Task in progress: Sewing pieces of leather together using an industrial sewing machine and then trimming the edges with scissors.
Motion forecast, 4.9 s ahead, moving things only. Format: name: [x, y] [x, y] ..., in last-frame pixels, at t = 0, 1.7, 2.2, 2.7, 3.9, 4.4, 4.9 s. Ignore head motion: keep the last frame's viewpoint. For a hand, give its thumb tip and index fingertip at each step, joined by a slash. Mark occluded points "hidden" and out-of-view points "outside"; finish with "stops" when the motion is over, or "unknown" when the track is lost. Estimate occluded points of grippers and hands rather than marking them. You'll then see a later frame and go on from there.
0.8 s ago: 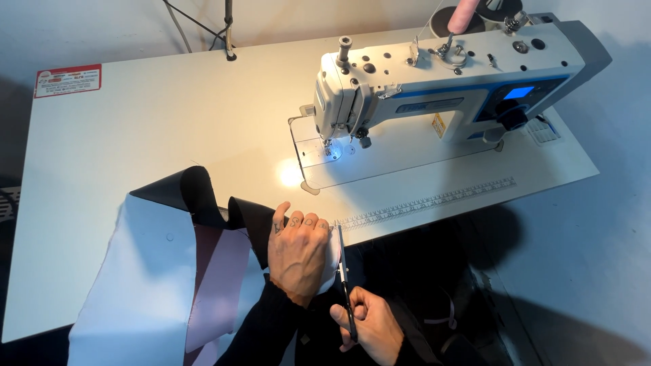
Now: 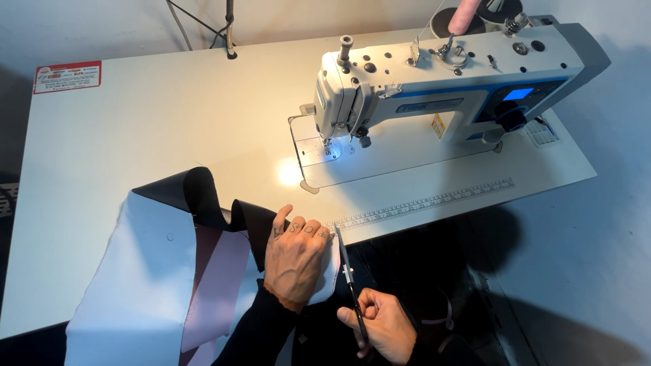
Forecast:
black-handled scissors: [350, 282] hidden [337, 296] [334, 273] hidden hidden [346, 294]
pink, white and black sewn leather piece: [203, 271] [114, 255] [124, 265] [153, 262] [149, 255] [156, 208] [174, 227]
left hand: [317, 239]/[321, 237] [234, 158]/[203, 117] [255, 273]/[266, 232] [271, 282]/[296, 251] [185, 222]/[146, 191] [153, 167]/[112, 136] [311, 291]/[290, 236]

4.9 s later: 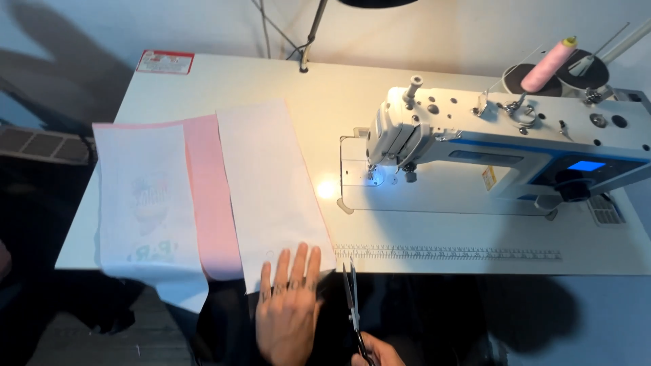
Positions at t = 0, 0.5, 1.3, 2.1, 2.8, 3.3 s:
black-handled scissors: [355, 318] [347, 303] [342, 309] [346, 314] [343, 324] [339, 321]
pink, white and black sewn leather piece: [216, 208] [219, 212] [222, 219] [226, 236] [226, 245] [227, 248]
left hand: [322, 304]/[316, 245] [313, 293]/[324, 257] [309, 314]/[324, 280] [320, 339]/[329, 310] [315, 353]/[325, 328] [312, 362]/[320, 339]
right hand: [355, 358]/[349, 342] [345, 337]/[351, 341] [333, 340]/[347, 344] [330, 349]/[347, 355] [332, 355]/[343, 356] [325, 353]/[341, 359]

